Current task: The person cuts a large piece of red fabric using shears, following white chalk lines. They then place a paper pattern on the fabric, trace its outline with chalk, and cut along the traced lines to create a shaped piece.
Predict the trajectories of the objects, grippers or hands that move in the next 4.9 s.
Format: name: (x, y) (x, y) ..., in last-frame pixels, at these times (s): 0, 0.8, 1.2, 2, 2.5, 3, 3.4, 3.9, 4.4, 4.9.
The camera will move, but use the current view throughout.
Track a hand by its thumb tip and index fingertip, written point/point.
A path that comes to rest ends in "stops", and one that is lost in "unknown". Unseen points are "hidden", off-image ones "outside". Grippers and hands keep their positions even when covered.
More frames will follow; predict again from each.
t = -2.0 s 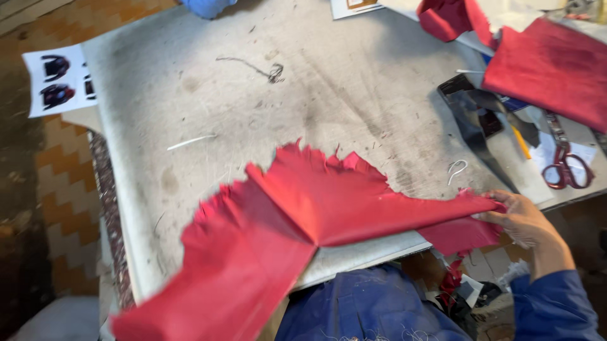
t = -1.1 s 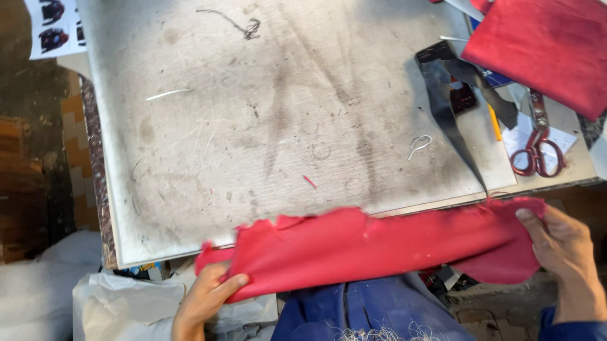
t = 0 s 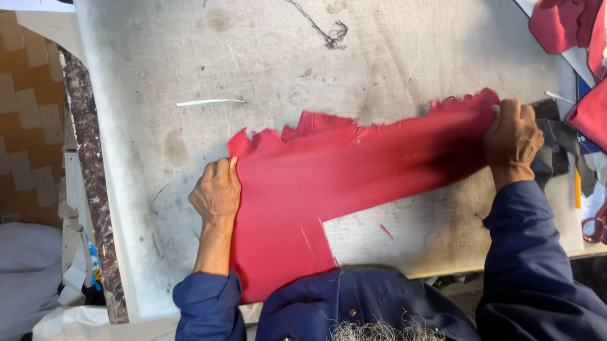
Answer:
large red fabric piece with ragged edges: (299, 189) (286, 166) (272, 152) stops
folded red fabric piece: (592, 114) (592, 114) (592, 114) (577, 137) (562, 136) (561, 144) stops
long curved white paper pattern: hidden hidden outside outside outside outside outside outside (576, 128) (454, 214)
left hand: (237, 160)/(227, 171) (291, 194)/(263, 160) (434, 190)/(411, 147) (533, 160)/(515, 139) (529, 160)/(514, 153) (585, 165)/(548, 175) outside outside (466, 158)/(465, 154) (361, 244)/(353, 226)
right hand: (497, 104)/(503, 110) (478, 137)/(478, 127) outside outside outside outside outside outside outside/(581, 189) (531, 197)/(541, 165)

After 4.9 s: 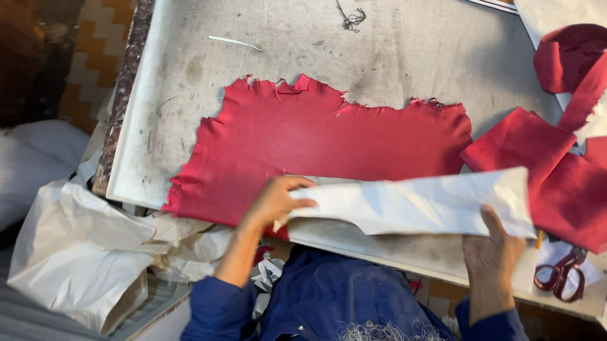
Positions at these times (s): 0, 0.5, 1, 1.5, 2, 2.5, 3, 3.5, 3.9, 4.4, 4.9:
long curved white paper pattern: (408, 206) (339, 146) (309, 132) (303, 135) (292, 143) (314, 140) (332, 87) (374, 141) (328, 139) (320, 137) (314, 134)
left hand: (315, 206)/(316, 190) (261, 140)/(250, 130) (271, 125)/(272, 103) (249, 166)/(258, 151) (243, 150)/(250, 130) (260, 145)/(256, 133) (281, 98)/(249, 46) (297, 191)/(298, 187) (249, 151)/(242, 146) (245, 144)/(230, 139) (243, 145)/(228, 138)
right hand: (483, 209)/(504, 185) (423, 158)/(446, 156) (281, 143)/(288, 123) (405, 105)/(408, 102) (399, 142)/(407, 141) (427, 143)/(441, 141) (366, 110)/(371, 103) (419, 149)/(430, 143) (425, 162)/(450, 160) (427, 166)/(455, 162) (321, 185)/(333, 153)

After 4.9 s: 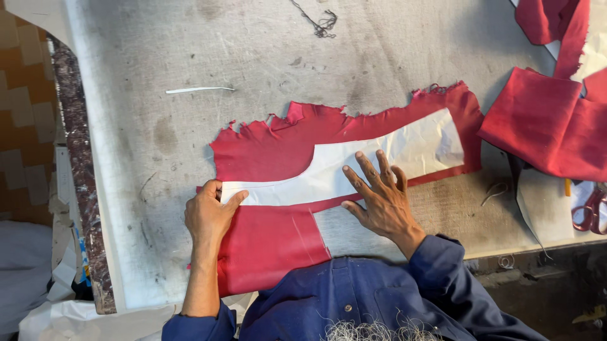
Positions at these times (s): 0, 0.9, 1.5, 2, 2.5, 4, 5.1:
large red fabric piece with ragged edges: (280, 166) (280, 166) (291, 179) (292, 219) (371, 153) (354, 194) (342, 183)
long curved white paper pattern: (341, 170) (365, 117) (438, 115) stops
left hand: (247, 194)/(226, 191) (206, 219)/(194, 219) (263, 267)/(235, 260) (91, 307)/(75, 307) (281, 178)/(266, 146) (259, 217)/(238, 189) (424, 202)/(393, 166)
right hand: (345, 206)/(346, 170) (367, 138)/(372, 100) (300, 142)/(309, 96) (378, 165)/(366, 160) (523, 200)/(522, 218) (482, 182)/(496, 173) (498, 139)/(507, 140)

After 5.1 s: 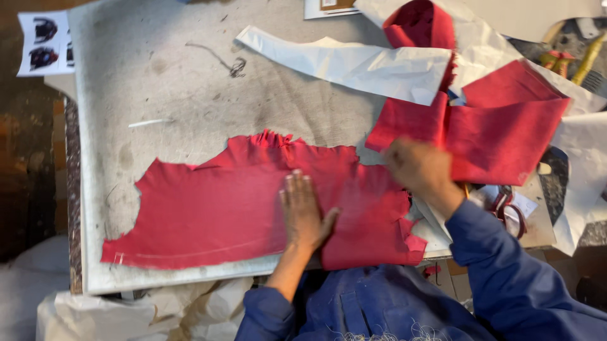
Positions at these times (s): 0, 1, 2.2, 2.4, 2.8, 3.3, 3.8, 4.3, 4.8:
long curved white paper pattern: (351, 64) (336, 137) (227, 227) (222, 232) (229, 234) (237, 232) (224, 231) (225, 226) (245, 224)
left hand: (340, 210)/(307, 177) (143, 223)/(115, 212) (166, 248)/(164, 229) (165, 247)/(164, 228) (164, 245)/(164, 226) (168, 240)/(163, 220) (160, 239)/(153, 220) (188, 253)/(179, 223) (208, 241)/(186, 216)
right hand: (389, 148)/(402, 149) (355, 173)/(372, 168) (308, 221)/(320, 215) (310, 207)/(336, 191) (329, 217)/(345, 216) (329, 214)/(345, 217) (323, 216)/(345, 218) (329, 209)/(349, 213) (331, 202)/(347, 208)

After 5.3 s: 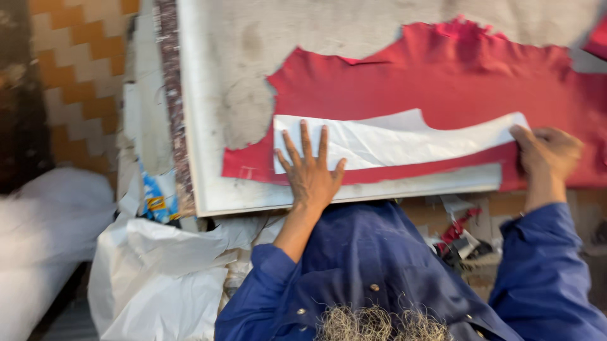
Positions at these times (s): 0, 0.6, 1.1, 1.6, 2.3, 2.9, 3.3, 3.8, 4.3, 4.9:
left hand: (345, 161)/(325, 125) (339, 166)/(323, 128) (356, 162)/(344, 126) (384, 164)/(395, 130) (388, 164)/(396, 132) (388, 165)/(399, 130) (383, 164)/(392, 126) (322, 162)/(310, 121) (314, 162)/(301, 123) (287, 157)/(270, 139)
right hand: (510, 124)/(525, 131) (355, 191)/(354, 154) (379, 170)/(384, 133) (480, 141)/(502, 109) (493, 127)/(510, 127) (463, 139)/(491, 112) (386, 148)/(396, 114) (397, 155)/(403, 121) (457, 158)/(475, 125) (493, 144)/(498, 130)

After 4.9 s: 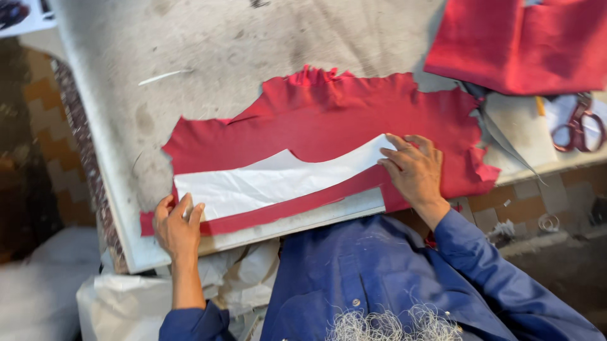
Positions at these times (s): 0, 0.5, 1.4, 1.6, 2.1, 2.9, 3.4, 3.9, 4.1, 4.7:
thin white marking stick: hidden hidden hidden hidden hidden hidden hidden (484, 96) (317, 176) (308, 180)
left hand: (205, 206)/(187, 193) (201, 207)/(181, 200) (311, 185)/(284, 169) (309, 185)/(270, 165) (311, 183)/(271, 162) (304, 188)/(268, 165) (309, 186)/(271, 164) (313, 184)/(275, 161) (314, 184)/(277, 160) (256, 185)/(204, 179)
right hand: (382, 164)/(383, 150) (380, 162)/(389, 132) (376, 166)/(379, 149) (377, 166)/(378, 140) (374, 155)/(383, 147) (388, 146)/(396, 129) unknown

